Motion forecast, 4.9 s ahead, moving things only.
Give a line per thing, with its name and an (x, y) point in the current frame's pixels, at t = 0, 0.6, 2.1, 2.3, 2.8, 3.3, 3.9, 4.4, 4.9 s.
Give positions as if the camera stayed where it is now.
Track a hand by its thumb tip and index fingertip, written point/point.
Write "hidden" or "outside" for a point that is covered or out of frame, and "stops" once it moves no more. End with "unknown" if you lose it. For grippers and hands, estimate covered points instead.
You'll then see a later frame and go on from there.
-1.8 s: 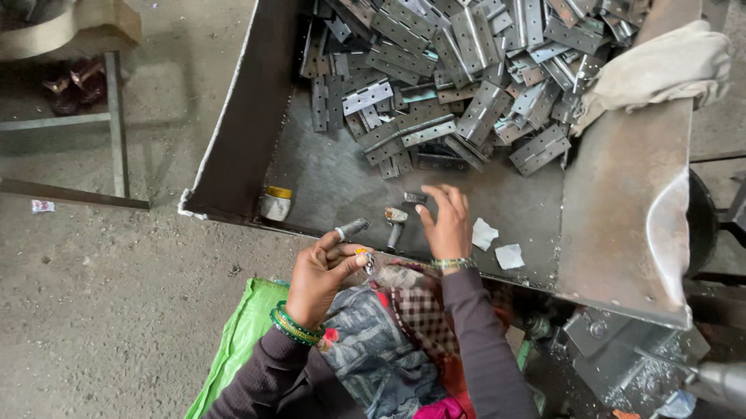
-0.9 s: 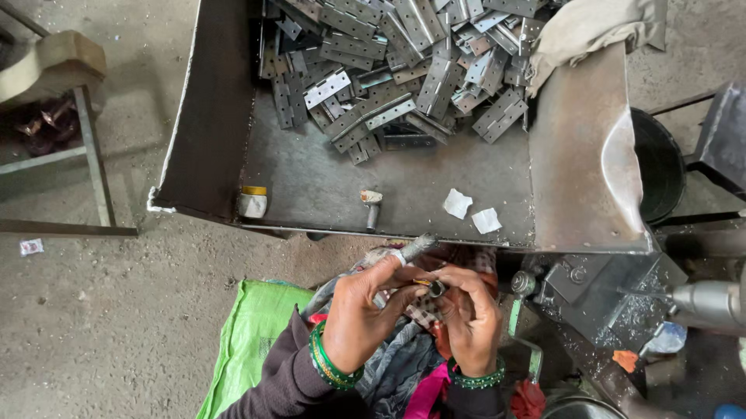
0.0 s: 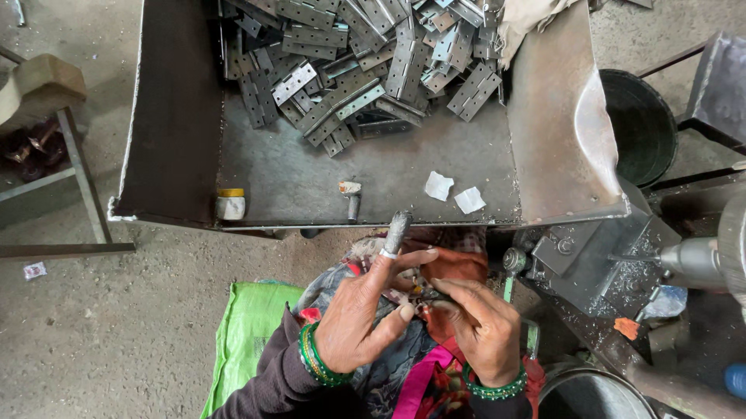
grey finger cap: (432, 293) (435, 291) hidden hidden (446, 301) hidden hidden hidden (465, 328)
grey finger cap: (396, 233) (387, 220) (409, 239) (407, 238) (422, 252) (431, 278) (424, 269) (420, 267) (424, 274)
yellow and white paper scrap: (414, 300) (410, 280) (426, 289) (426, 286) (429, 294) (429, 308) (426, 300) (435, 295) (433, 306)
left hand: (408, 311)/(408, 235) (408, 283)/(394, 221) (422, 294)/(417, 265) (417, 287)/(412, 254) (420, 294)/(429, 257) (423, 304)/(435, 286) (419, 294)/(423, 279) (418, 283)/(424, 273) (420, 301)/(427, 281)
right hand: (443, 299)/(442, 278) (439, 300)/(445, 280) (443, 291)/(439, 286) (442, 289)/(439, 281) (447, 313)/(445, 292) (443, 319)/(444, 307) (439, 317)/(446, 306) (447, 311)/(456, 294) (433, 320)/(441, 296)

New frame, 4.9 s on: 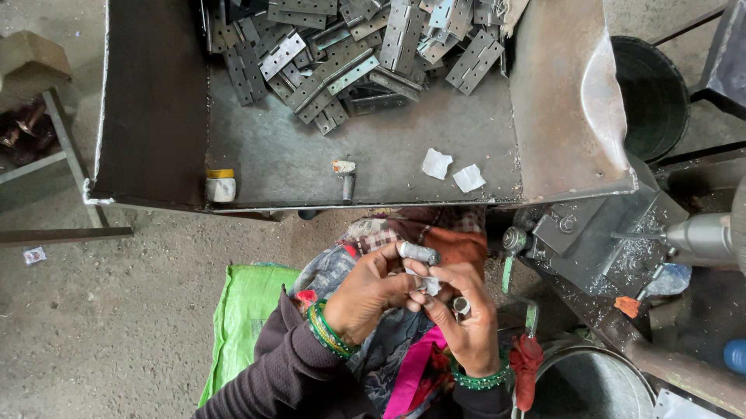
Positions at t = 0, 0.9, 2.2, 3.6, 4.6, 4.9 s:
grey finger cap: (460, 306) (460, 307) (438, 286) (435, 287) (445, 289) (447, 290)
grey finger cap: (418, 253) (418, 237) (423, 254) (437, 252) (424, 251) (429, 256)
yellow and white paper scrap: (428, 284) (420, 269) (419, 280) (415, 278) (426, 282) hidden
left hand: (415, 280)/(422, 259) (420, 283)/(424, 246) (421, 285)/(422, 268) (420, 296)/(431, 255) (410, 292)/(419, 262) (415, 297)/(426, 271)
right hand: (428, 298)/(436, 274) (431, 284)/(437, 282) (437, 300)/(449, 258) (435, 299)/(440, 268) (445, 300)/(450, 272) (446, 302)/(453, 275)

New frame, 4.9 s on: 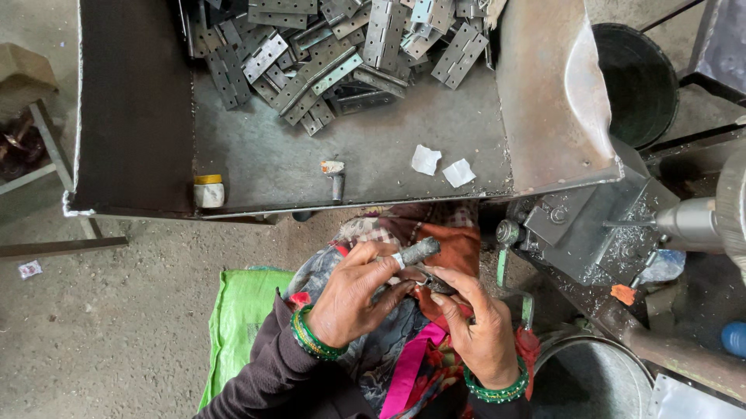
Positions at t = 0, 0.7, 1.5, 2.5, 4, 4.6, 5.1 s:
grey finger cap: (438, 284) (436, 274) hidden hidden (414, 317) (414, 302) (430, 307)
grey finger cap: (417, 251) (394, 225) (421, 267) (424, 296) (389, 239) (386, 239) (392, 255)
left hand: (405, 293)/(415, 266) (404, 289)/(403, 220) (427, 343)/(438, 256) (428, 378)/(436, 272) (349, 270)/(397, 241) (352, 282)/(391, 234) (368, 339)/(394, 255)
right hand: (438, 296)/(443, 269) (449, 290)/(453, 270) (439, 284)/(435, 269) (442, 292)/(439, 277) (410, 336)/(409, 311) (411, 319)/(409, 294) (421, 319)/(419, 295)

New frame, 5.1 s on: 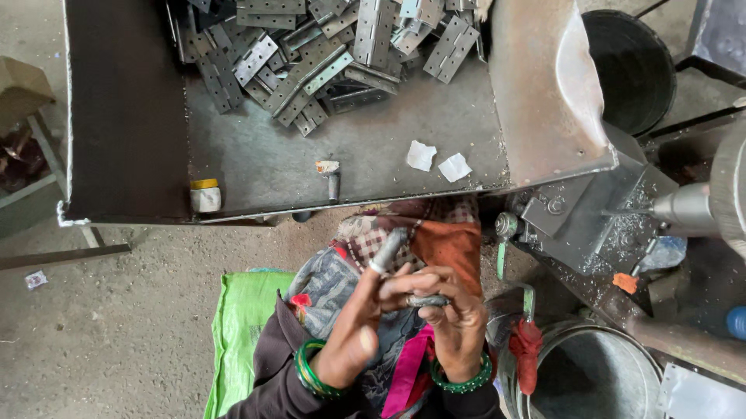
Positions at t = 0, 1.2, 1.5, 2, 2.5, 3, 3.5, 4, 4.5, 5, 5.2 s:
grey finger cap: (428, 300) (401, 228) (385, 221) (379, 207) (373, 213) (364, 214) (334, 208) hidden hidden hidden hidden
grey finger cap: (388, 250) (427, 247) (425, 245) (418, 256) (403, 263) (400, 257) (391, 225) (384, 199) (377, 176) stops
yellow and white paper scrap: hidden hidden hidden hidden hidden hidden (428, 251) (434, 227) (405, 229) (407, 243) (402, 255)
left hand: (366, 333)/(390, 250) (430, 299)/(429, 247) (421, 290)/(421, 252) (406, 277)/(415, 234) (394, 272)/(403, 243) (393, 267)/(398, 238) (366, 251)/(371, 229) (375, 194)/(374, 165) (396, 241)/(399, 215) (396, 242)/(393, 233) (390, 242)/(387, 247)
right hand: (420, 313)/(418, 289) (462, 250)/(446, 230) (441, 236)/(431, 222) (432, 241)/(409, 226) (423, 257)/(425, 236) (404, 269)/(413, 259) (441, 266)/(449, 262) (456, 234)/(446, 228) (429, 235)/(416, 231) (408, 254)/(412, 247) (411, 267)/(413, 259)

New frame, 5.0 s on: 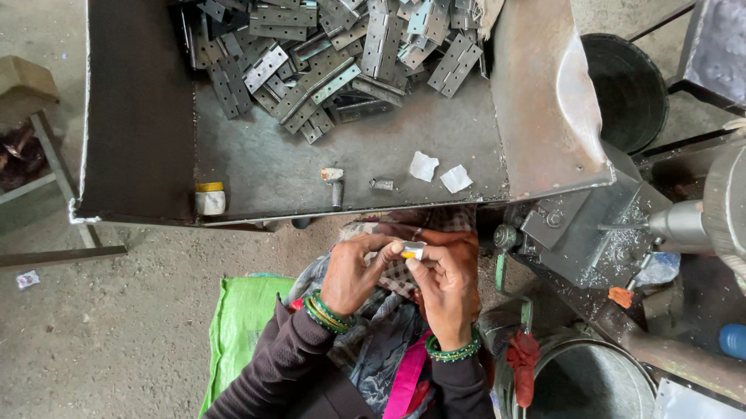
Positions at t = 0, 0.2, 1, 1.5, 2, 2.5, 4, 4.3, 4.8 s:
grey finger cap: hidden hidden hidden hidden hidden hidden (389, 194) (394, 206) (394, 219)
grey finger cap: (382, 184) (382, 184) (382, 184) (382, 184) (382, 184) (382, 184) (412, 225) (414, 241) (417, 259)
yellow and white paper scrap: (411, 250) (406, 261) (408, 255) (421, 264) (412, 272) (419, 263) (433, 240) (441, 251) (441, 269)
left hand: (402, 248)/(398, 240) (395, 248)/(392, 254) (392, 252)/(390, 249) (407, 265)/(405, 253) (395, 262)/(402, 258) (406, 272)/(415, 256) (408, 241)/(417, 214) (409, 261)/(420, 229) (412, 275)/(422, 245)
right hand: (412, 261)/(415, 254) (414, 274)/(417, 266) (434, 269)/(423, 263) (419, 273)/(422, 264) (430, 273)/(428, 265) (435, 265)/(430, 256) (457, 252)/(455, 242) (465, 263)/(466, 257) (461, 284)/(447, 257)

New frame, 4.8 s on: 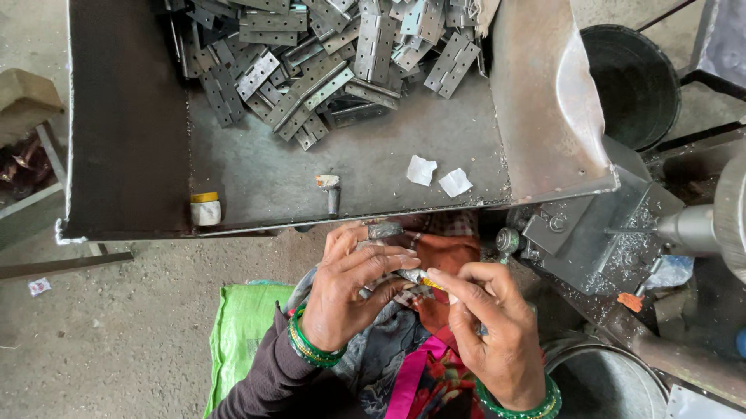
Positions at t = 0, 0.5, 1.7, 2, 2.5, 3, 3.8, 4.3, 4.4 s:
grey finger cap: (385, 230) (386, 236) (385, 240) (393, 245) hidden hidden hidden hidden hidden
grey finger cap: (407, 275) (411, 282) (408, 288) (408, 289) (403, 305) (402, 303) (407, 302) (403, 309) (400, 313)
yellow and white paper scrap: (434, 283) (427, 286) (435, 291) (428, 295) (418, 307) (419, 306) (421, 303) (418, 307) hidden
left hand: (405, 288)/(413, 258) (403, 295)/(414, 267) (402, 299)/(413, 274) (405, 303)/(418, 271) (408, 329)/(418, 295) (408, 326)/(415, 295) (407, 318)/(420, 287) (407, 331)/(414, 300) (410, 337)/(413, 312)
right hand: (455, 298)/(439, 271) (458, 296)/(435, 274) (434, 302)/(442, 261) (432, 306)/(433, 284) (436, 311)/(425, 297) (435, 314)/(425, 292) (436, 308)/(431, 298) (430, 308)/(423, 301) (430, 311)/(419, 303)

